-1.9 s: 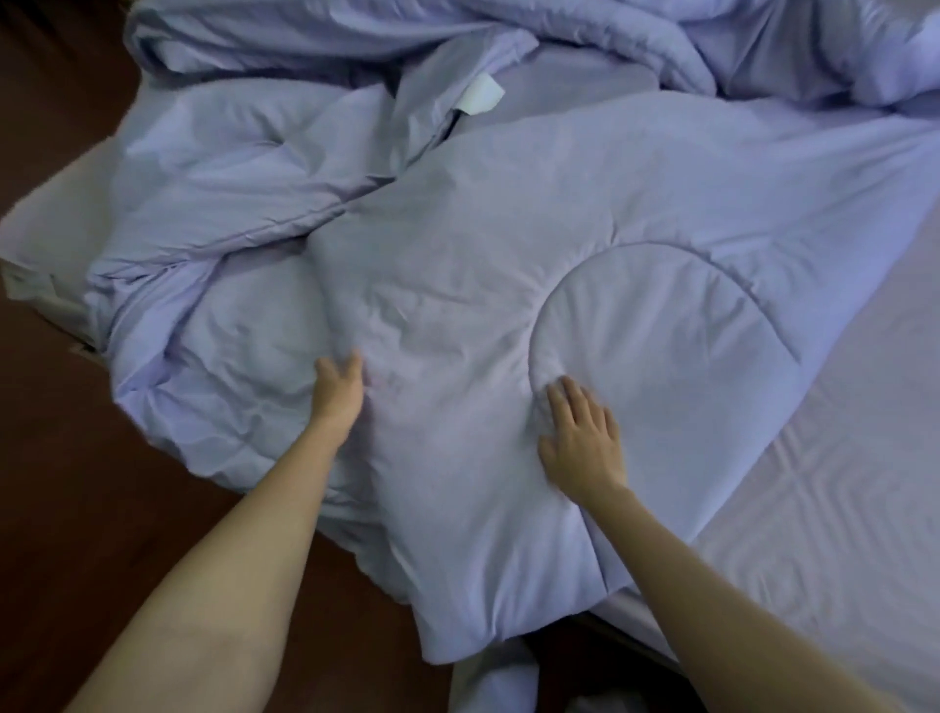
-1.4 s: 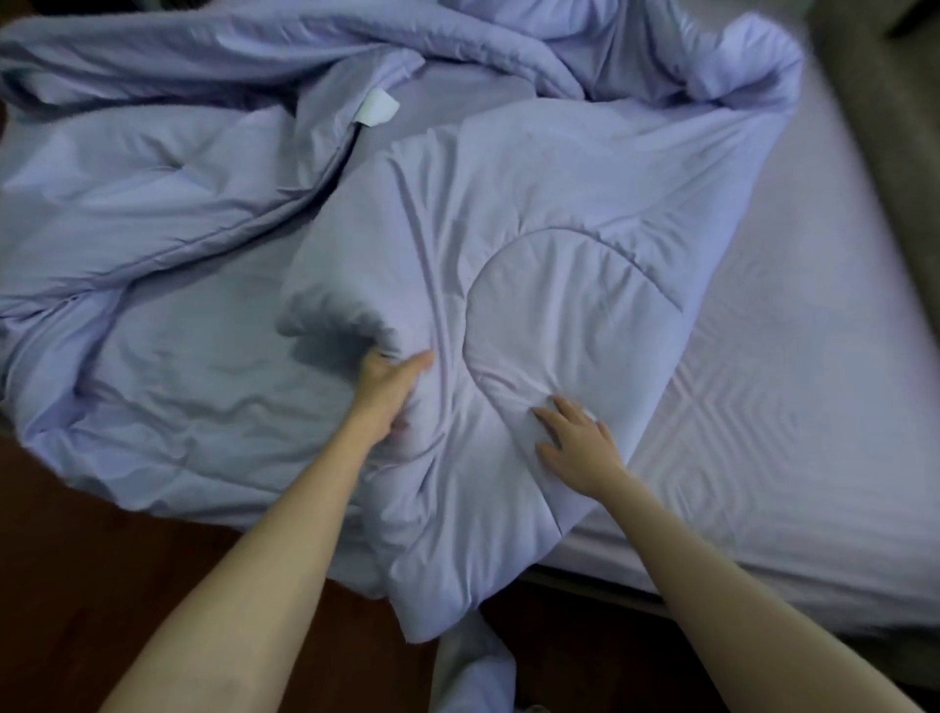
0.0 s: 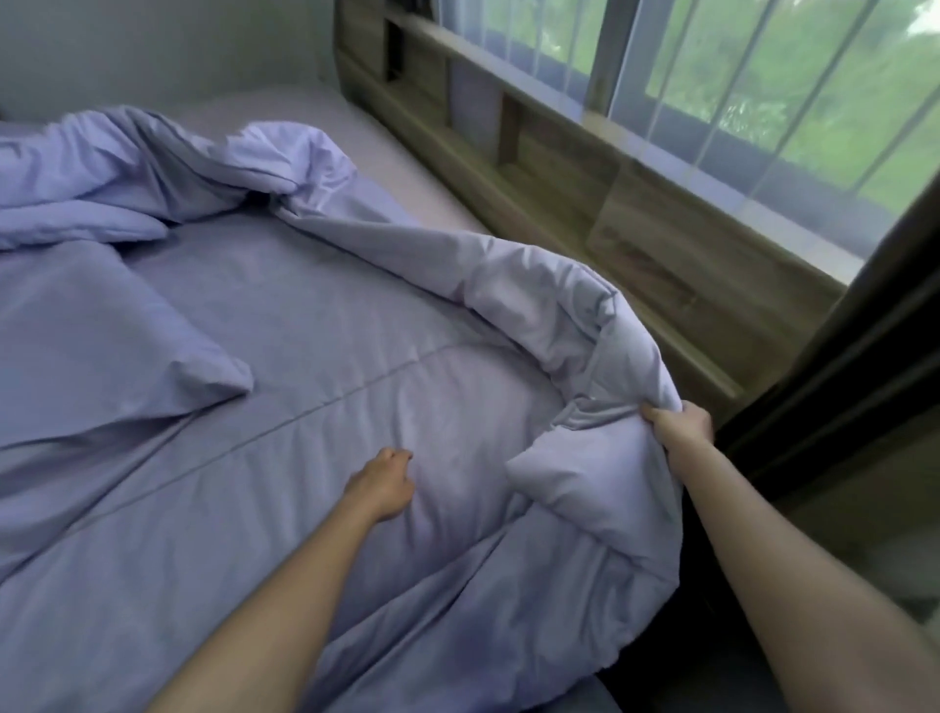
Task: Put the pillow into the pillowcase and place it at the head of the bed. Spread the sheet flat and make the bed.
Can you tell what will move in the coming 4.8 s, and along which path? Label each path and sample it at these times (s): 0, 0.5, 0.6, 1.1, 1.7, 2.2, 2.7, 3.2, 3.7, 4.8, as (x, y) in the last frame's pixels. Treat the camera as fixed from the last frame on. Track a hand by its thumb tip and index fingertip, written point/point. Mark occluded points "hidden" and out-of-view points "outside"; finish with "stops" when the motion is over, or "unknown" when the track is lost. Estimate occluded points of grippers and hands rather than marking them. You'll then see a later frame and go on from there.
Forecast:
lavender quilted comforter: (323, 390) (370, 345) (395, 330) (409, 327) (394, 343) (399, 341) (377, 347) (238, 452) (238, 452) outside
left hand: (409, 477)/(407, 451) (492, 419)/(448, 391) (503, 410)/(454, 381) (500, 408)/(448, 379) (522, 424)/(468, 380) (519, 425)/(465, 380) (518, 427)/(464, 381) (486, 417)/(450, 387) (59, 622)/(41, 592) outside
right hand: (640, 403)/(653, 410) (610, 344)/(634, 348) (582, 335)/(607, 309) (617, 273)/(600, 252) (635, 378)/(626, 369) (528, 328)/(510, 306) (537, 290)/(550, 281) (521, 332)/(522, 311) (207, 460)/(191, 426) outside

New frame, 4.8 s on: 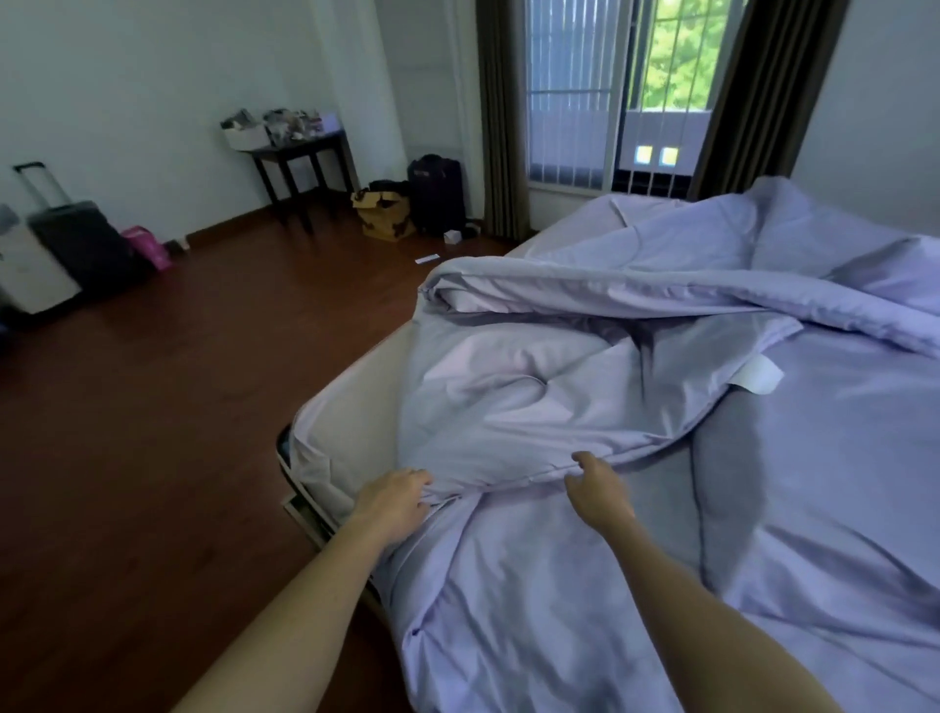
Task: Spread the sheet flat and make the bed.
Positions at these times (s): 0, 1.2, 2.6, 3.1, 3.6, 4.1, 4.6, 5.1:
lavender quilted comforter: (646, 412) (522, 420) (435, 410) (384, 400) (359, 397) (729, 474) stops
left hand: (428, 496)/(432, 471) (389, 373)/(387, 369) (383, 397)/(394, 402) unknown
right hand: (575, 479)/(578, 459) (373, 499)/(408, 464) (318, 506)/(346, 499) (294, 502)/(303, 500) (250, 476)/(279, 462) (208, 331)/(201, 318) (178, 240)/(180, 234) (274, 201)/(285, 202)

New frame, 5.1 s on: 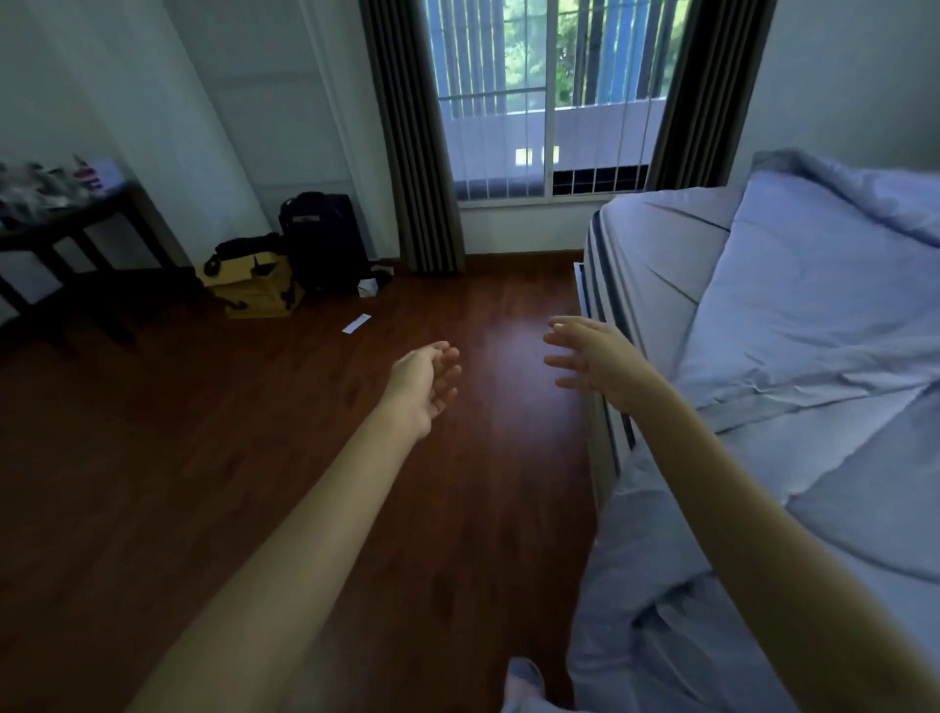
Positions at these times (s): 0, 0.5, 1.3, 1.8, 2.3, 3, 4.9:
lavender quilted comforter: (808, 426) (808, 426) (808, 426) outside (925, 390) (841, 326) (743, 282)
left hand: (442, 352)/(457, 335) (461, 255)/(473, 243) (724, 248)/(735, 249) (806, 283)/(814, 293) (829, 285)/(869, 278) (655, 218)/(653, 222) unknown
right hand: (555, 318)/(545, 312) (532, 256)/(532, 254) (801, 302)/(825, 311) (801, 353)/(851, 374) (692, 309)/(708, 302) (665, 296)/(683, 298) (627, 238)/(658, 237)

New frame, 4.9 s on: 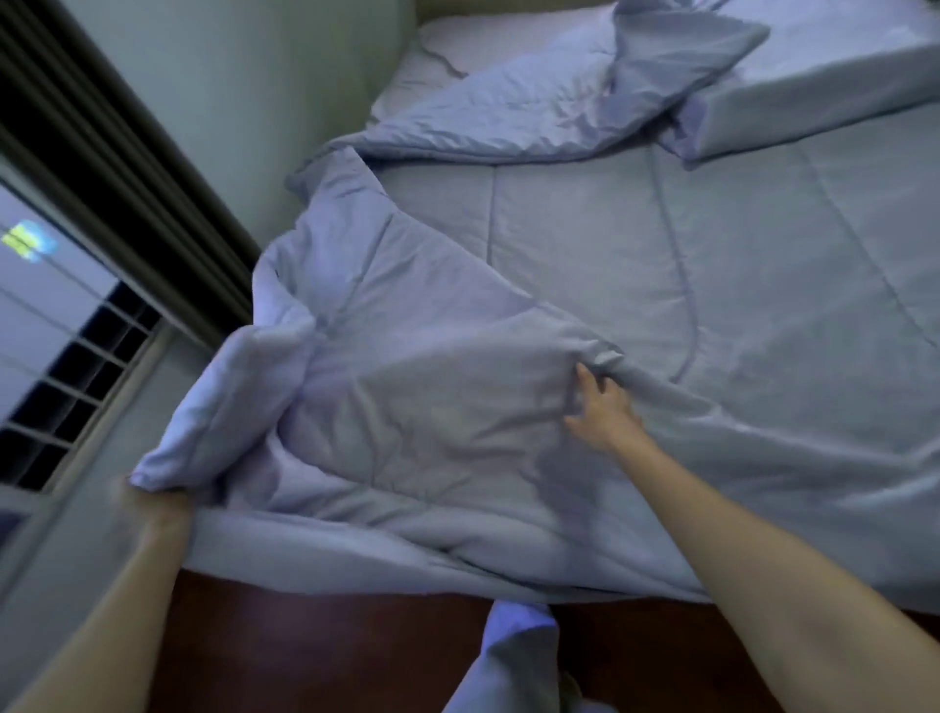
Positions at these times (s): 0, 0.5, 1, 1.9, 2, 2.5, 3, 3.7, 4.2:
lavender quilted comforter: (587, 294) (576, 318) (343, 179) (343, 179) (343, 179) (343, 179) (343, 179) (343, 179) (450, 138)
right hand: (560, 415)/(584, 363) (479, 428)/(492, 381) (219, 297)/(224, 261) (84, 114)/(72, 110) (77, 115)/(83, 105) (121, 133)/(143, 103) (286, 61)/(321, 50) (407, 130)/(431, 134) (380, 139)/(395, 156)

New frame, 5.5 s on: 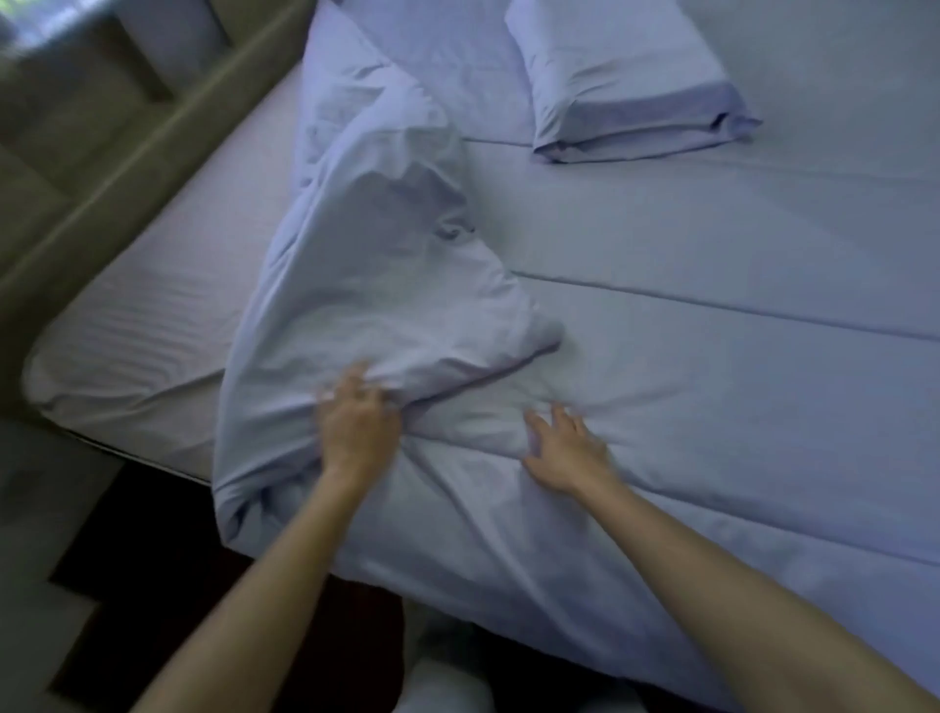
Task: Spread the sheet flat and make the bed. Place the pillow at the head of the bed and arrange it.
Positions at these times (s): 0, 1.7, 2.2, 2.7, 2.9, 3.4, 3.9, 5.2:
lavender quilted comforter: (602, 294) (240, 229) (290, 261) (258, 247) (285, 249) (509, 312) stops
left hand: (400, 421)/(390, 394) (51, 346)/(34, 339) (48, 348)/(43, 359) (74, 323)/(60, 322) (75, 325)/(78, 337) (167, 425)/(189, 391) (188, 445)/(192, 393) (389, 345)/(407, 330)
right hand: (516, 459)/(526, 410) (247, 381)/(278, 343) (213, 389)/(246, 345) (236, 407)/(266, 363) (233, 405)/(266, 359) (252, 425)/(294, 389) (307, 477)/(343, 438) (463, 390)/(478, 370)

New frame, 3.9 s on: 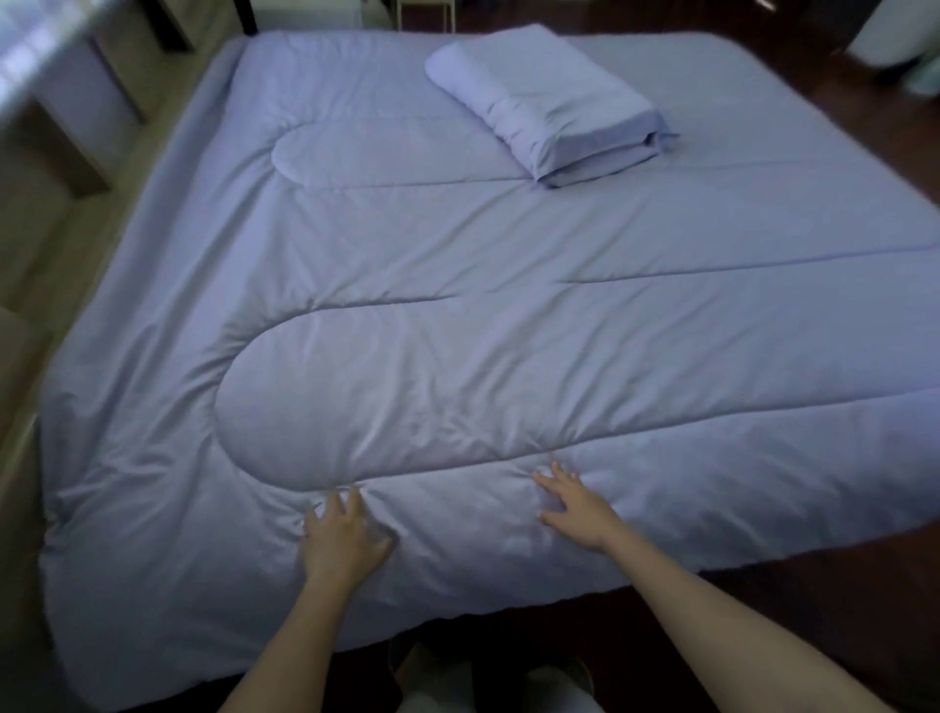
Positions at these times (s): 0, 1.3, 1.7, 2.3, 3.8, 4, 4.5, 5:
left hand: (393, 545)/(353, 494) (594, 360)/(587, 345) (592, 390)/(568, 370) (563, 363)/(542, 340) (188, 439)/(160, 433) (366, 441)/(345, 416) (347, 497)/(319, 486) (631, 418)/(620, 390)
right hand: (539, 517)/(539, 469) (685, 372)/(673, 355) (635, 400)/(635, 375) (752, 386)/(761, 374) (321, 404)/(327, 373) (415, 426)/(414, 399) (701, 410)/(718, 401) (772, 437)/(770, 414)

